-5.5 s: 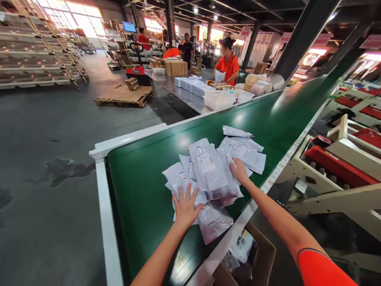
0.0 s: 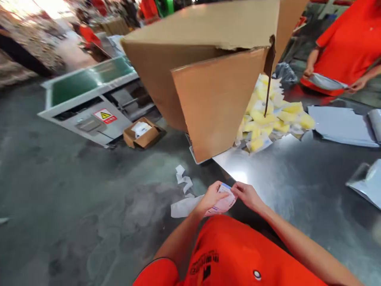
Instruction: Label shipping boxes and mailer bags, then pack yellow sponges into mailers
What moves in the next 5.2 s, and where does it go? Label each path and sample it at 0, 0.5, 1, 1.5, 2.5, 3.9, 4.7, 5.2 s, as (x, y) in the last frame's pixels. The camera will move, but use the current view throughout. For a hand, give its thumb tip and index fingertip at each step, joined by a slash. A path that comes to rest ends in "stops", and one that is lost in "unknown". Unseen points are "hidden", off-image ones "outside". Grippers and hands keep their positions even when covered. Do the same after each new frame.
folded strip of shipping labels: (223, 199) (230, 185) (223, 175) (228, 178) (262, 181) (265, 187) (271, 188) (263, 183)
sealed gray mailer bag: hidden hidden (354, 146) (354, 146) (358, 153) (283, 146) (268, 163) (260, 167)
sealed gray mailer bag: (369, 184) (369, 184) (369, 184) (369, 184) (369, 184) (369, 184) (369, 184) outside
right hand: (231, 188)/(233, 194) (241, 170)/(241, 176) (228, 170)/(226, 171) (238, 171)/(236, 172) (316, 161)/(316, 163) (283, 153)/(297, 141) (273, 154)/(274, 147) (343, 181)/(355, 179)

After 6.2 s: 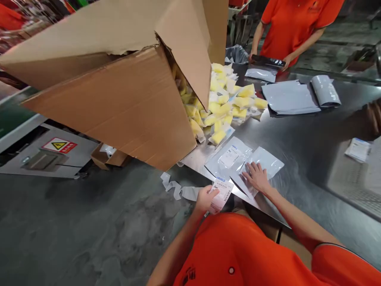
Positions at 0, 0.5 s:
folded strip of shipping labels: (221, 194) (239, 194)
left hand: (217, 190)/(215, 195) (228, 207)/(226, 204)
right hand: (242, 172)/(243, 164) (262, 173)/(261, 177)

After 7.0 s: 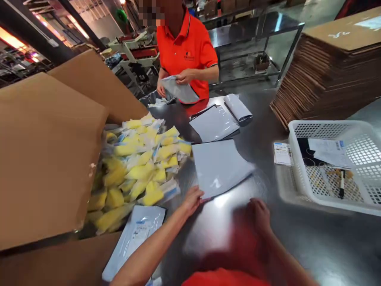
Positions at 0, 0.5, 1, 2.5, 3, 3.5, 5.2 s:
gray mailer bag with black flap: (220, 167) (209, 237) (219, 221) (220, 197) (212, 180) (211, 188) (197, 186)
wrapped yellow sponge: (158, 193) (158, 193) (158, 193) (158, 193) (158, 193) (158, 193) (231, 203)
left hand: (205, 192)/(204, 190) (183, 235)/(180, 230) (192, 245)/(192, 238) (180, 185)/(180, 178) (213, 208)/(212, 198) (151, 173)/(146, 170) (211, 195)/(215, 194)
right hand: (251, 201)/(248, 205) (214, 220)/(211, 203) (209, 221)/(202, 214) (241, 191)/(242, 192) (219, 201)/(220, 199) (230, 188)/(232, 186) (241, 210)/(239, 211)

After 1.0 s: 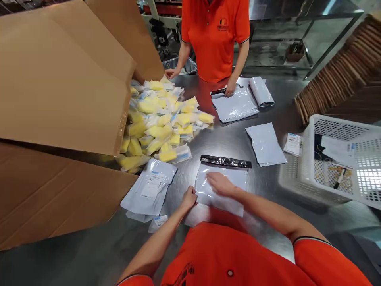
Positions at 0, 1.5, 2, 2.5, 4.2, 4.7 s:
gray mailer bag with black flap: (221, 185) (228, 166) (222, 152) (220, 159) (209, 153) (219, 157)
wrapped yellow sponge: (173, 155) (173, 155) (173, 155) (173, 155) (238, 171) hidden
left hand: (194, 198)/(196, 193) (194, 148)/(195, 143) (218, 174)/(218, 167) (169, 133)/(165, 129) (220, 163)/(224, 163) (222, 179)/(226, 181)
right hand: (214, 182)/(209, 176) (247, 165)/(247, 167) (225, 170)/(225, 169) (237, 162)/(239, 161) (247, 177)/(244, 178) unknown

